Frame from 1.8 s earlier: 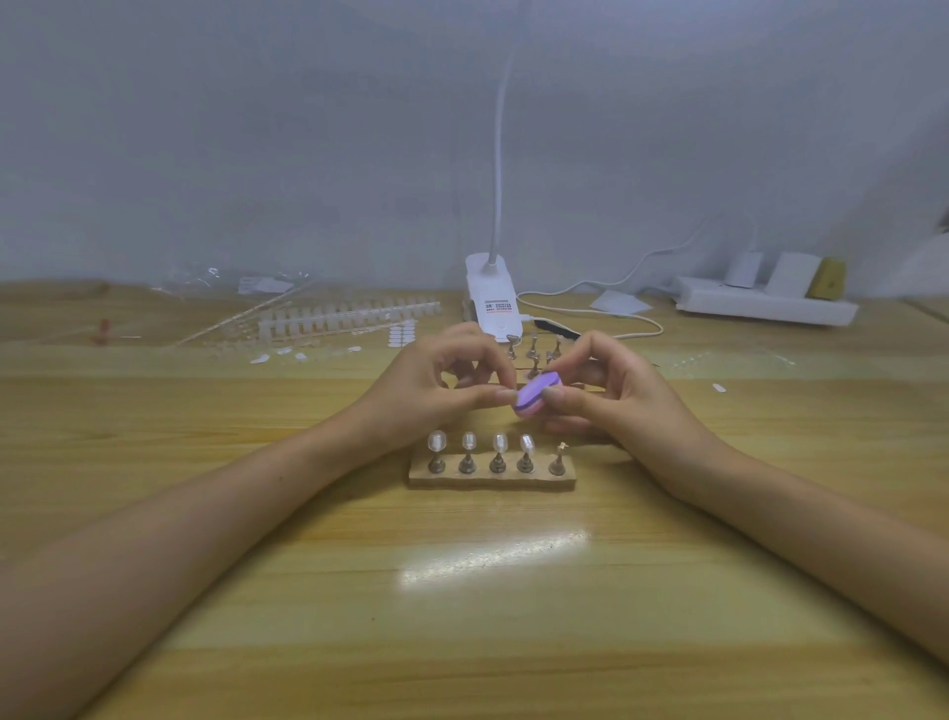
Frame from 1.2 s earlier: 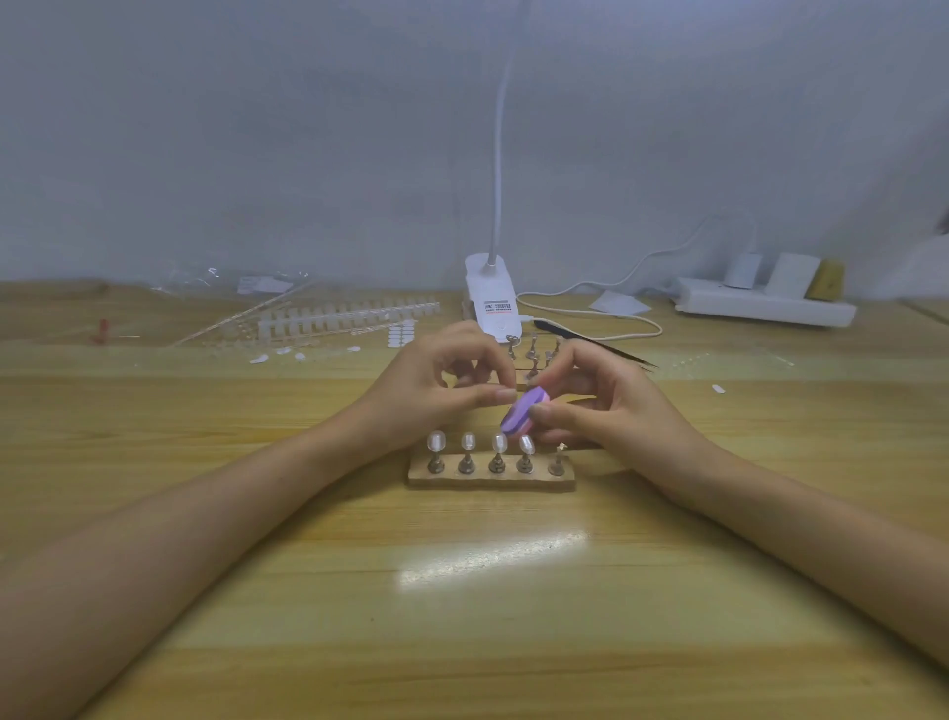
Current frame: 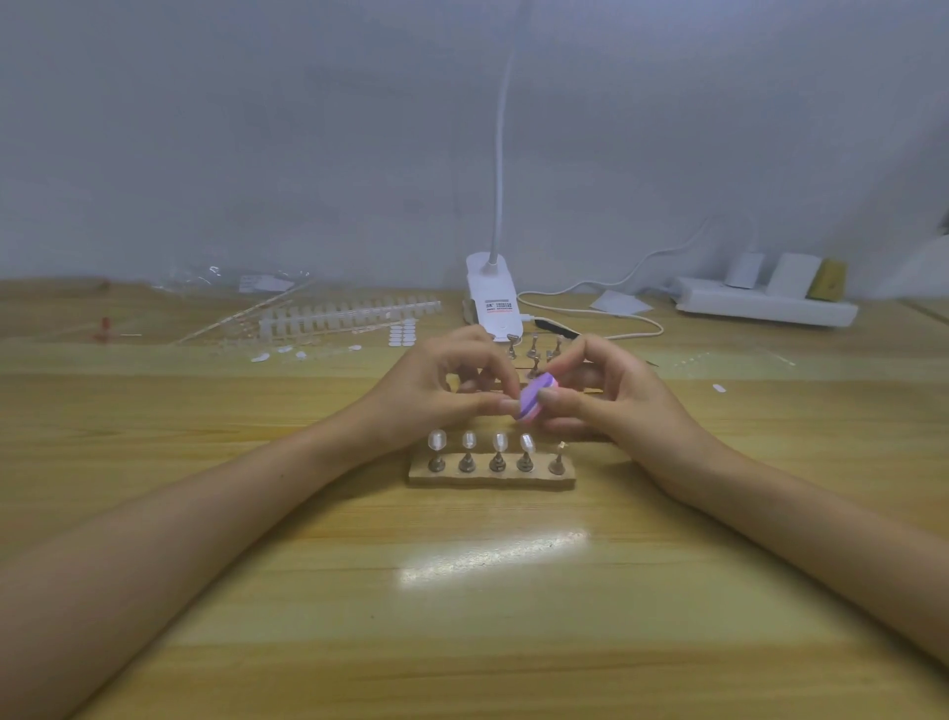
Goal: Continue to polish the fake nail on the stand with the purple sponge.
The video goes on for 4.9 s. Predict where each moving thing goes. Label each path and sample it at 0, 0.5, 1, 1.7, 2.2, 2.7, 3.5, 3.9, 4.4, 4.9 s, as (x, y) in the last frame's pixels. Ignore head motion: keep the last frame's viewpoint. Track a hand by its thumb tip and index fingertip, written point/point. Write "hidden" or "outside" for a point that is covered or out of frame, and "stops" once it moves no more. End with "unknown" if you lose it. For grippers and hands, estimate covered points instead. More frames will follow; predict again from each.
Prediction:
purple nail buffing sponge: (535, 396) (522, 412) (538, 387) (542, 384) (542, 386) (529, 406) (527, 405) (536, 393) (541, 388) (537, 396)
left hand: (522, 406)/(520, 398) (519, 391)/(515, 387) (519, 387)/(514, 385) (521, 392)/(515, 387) (520, 394)/(515, 389) (518, 392)/(513, 389) (517, 389)/(512, 387) (521, 397)/(517, 392) stops

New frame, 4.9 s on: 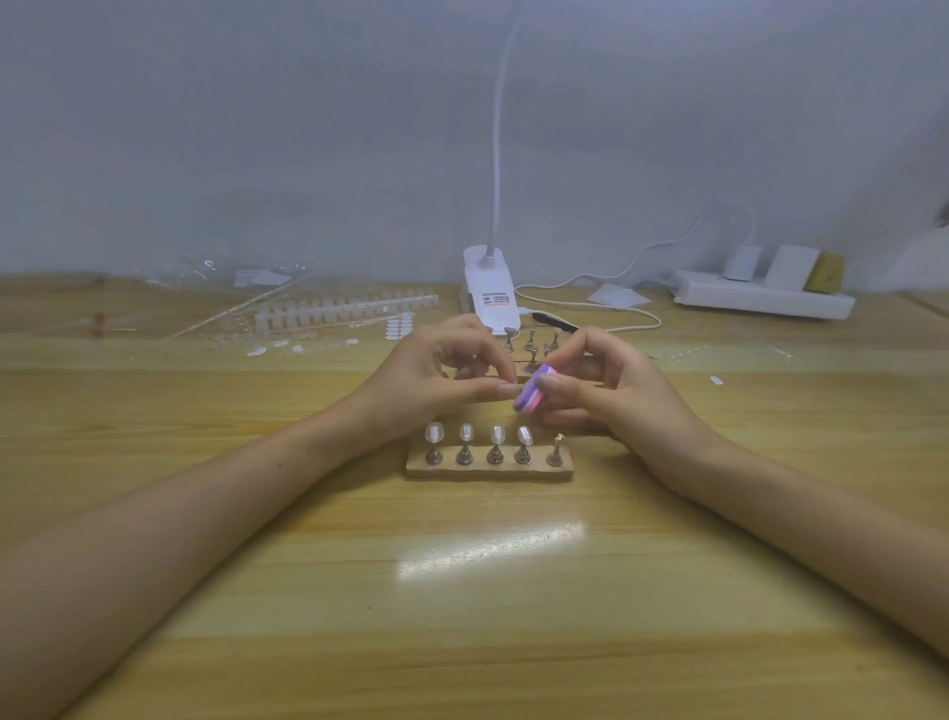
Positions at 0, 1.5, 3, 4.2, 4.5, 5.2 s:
purple nail buffing sponge: (534, 389) (540, 378) (543, 370) (525, 397) (522, 400) (535, 381)
left hand: (522, 393)/(517, 386) (521, 380)/(516, 374) (521, 376)/(515, 372) (518, 373)/(512, 373) (519, 373)/(511, 372) (521, 380)/(515, 376)
right hand: (537, 379)/(552, 376) (540, 369)/(555, 370) (549, 363)/(563, 360) (531, 384)/(548, 381) (532, 382)/(547, 378) (547, 361)/(562, 365)

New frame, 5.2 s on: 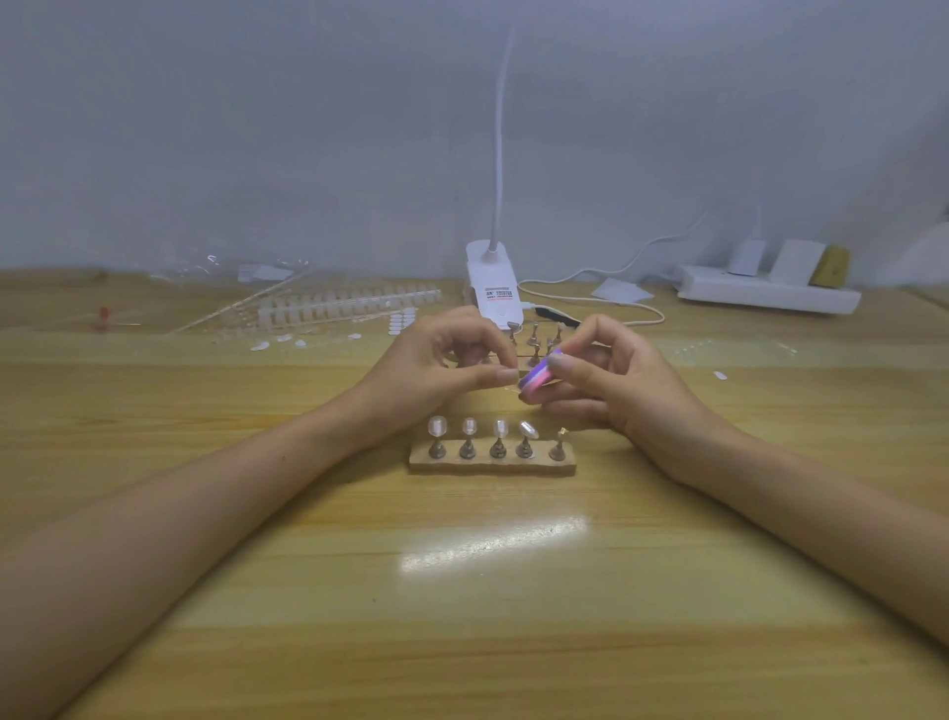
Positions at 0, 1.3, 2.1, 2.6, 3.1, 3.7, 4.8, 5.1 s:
purple nail buffing sponge: (538, 376) (544, 368) (528, 386) (526, 388) (533, 380) (553, 390) (562, 405) (562, 405)
clear fake nail: (517, 376) (517, 369) (519, 372) (520, 370) (518, 370) (515, 367) (579, 325) (570, 418)
left hand: (524, 374)/(518, 370) (520, 370)/(515, 365) (520, 367)/(513, 365) (521, 365)/(514, 361) (520, 363)/(512, 360) (521, 367)/(514, 372) (588, 379)/(570, 328) (574, 444)/(594, 369)
right hand: (550, 355)/(565, 360) (551, 362)/(563, 355) (538, 374)/(552, 367) (539, 375)/(551, 369) (542, 366)/(553, 362) (560, 380)/(566, 368) (589, 336)/(593, 327) (570, 426)/(584, 426)

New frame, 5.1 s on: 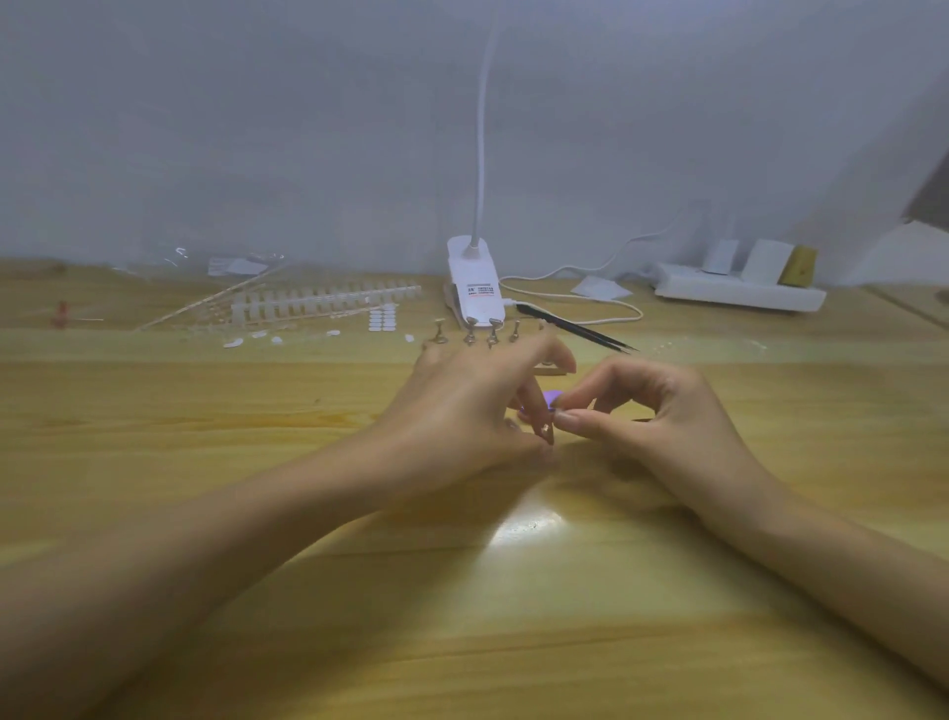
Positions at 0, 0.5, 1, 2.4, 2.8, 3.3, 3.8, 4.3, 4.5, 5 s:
clear fake nail: (553, 414) (543, 423) (541, 426) (546, 427) (545, 428) (544, 426) (571, 402) hidden hidden hidden
left hand: (557, 440)/(577, 365) (576, 427)/(566, 347) (562, 421)/(577, 323) (572, 418)/(582, 318) (570, 416)/(580, 322) (564, 418)/(578, 320) (563, 437)/(571, 318) (346, 367)/(349, 340) (336, 364)/(344, 343) (331, 360)/(345, 341)
right hand: (554, 422)/(567, 422) (544, 433)/(553, 433) (544, 436)/(552, 437) (540, 439)/(558, 432) (544, 434)/(551, 431) (544, 434)/(549, 427) (575, 413)/(578, 402) (504, 295)/(494, 299) (375, 312)/(354, 316) (369, 333)/(363, 328)

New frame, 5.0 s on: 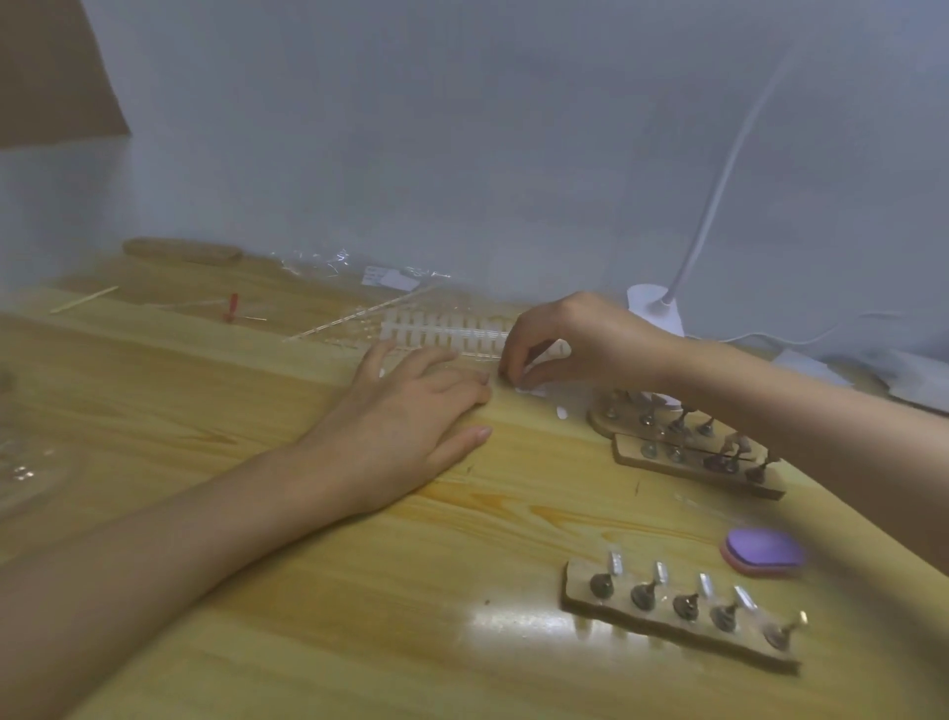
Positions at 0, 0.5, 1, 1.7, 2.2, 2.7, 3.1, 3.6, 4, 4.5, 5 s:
small metal nail holder peg: (783, 632) (783, 632) (783, 632) (783, 632) (783, 632) hidden hidden hidden (817, 627) (870, 576) (876, 609)
small white adhesive tab: hidden hidden (595, 338) (828, 619) (800, 616) (802, 614) (812, 632) (837, 609) (859, 588) (890, 559) hidden
left hand: (490, 424)/(497, 391) (486, 422)/(495, 390) (499, 424)/(494, 395) (581, 395)/(610, 388) (857, 674)/(887, 515) (865, 637)/(908, 501) (826, 640)/(899, 484) (807, 623)/(878, 449) (874, 655)/outside (927, 634)/(863, 510) (942, 647)/(935, 538)
right hand: (522, 385)/(517, 378) (526, 384)/(519, 382) (596, 337)/(611, 337) (848, 625)/(825, 621) (794, 613)/(811, 628) (810, 603)/(824, 599) (820, 627)/(804, 606) (789, 621)/(810, 623) (834, 599)/(849, 619) (918, 583)/(891, 591) (902, 597)/(877, 607)

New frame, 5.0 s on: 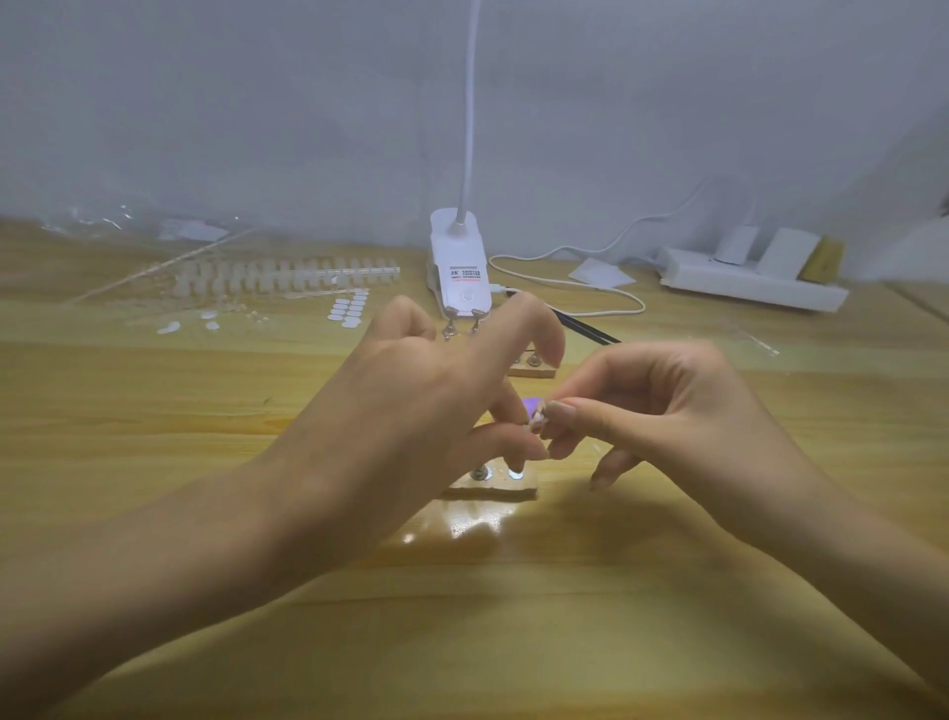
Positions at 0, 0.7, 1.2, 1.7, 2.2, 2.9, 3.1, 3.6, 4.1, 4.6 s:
small metal nail holder peg: (538, 423) (536, 429) (544, 421) (545, 397) (441, 267) (501, 372) (510, 389) (513, 382) stops
left hand: (567, 436)/(555, 358) (562, 444)/(569, 355) (556, 437)/(577, 344) (533, 408)/(530, 403) (448, 276)/(456, 258) (508, 385)/(500, 377) (511, 407)/(505, 400) (515, 401)/(497, 398) (517, 392)/(498, 388) (518, 397)/(504, 388)
right hand: (551, 409)/(548, 424) (548, 417)/(551, 438) (555, 408)/(562, 433) (562, 398)/(564, 425) (397, 262)/(388, 267) (598, 468)/(599, 457) (599, 457)/(601, 452) (513, 376)/(512, 356) (512, 370)/(506, 352) (508, 360)/(508, 350)

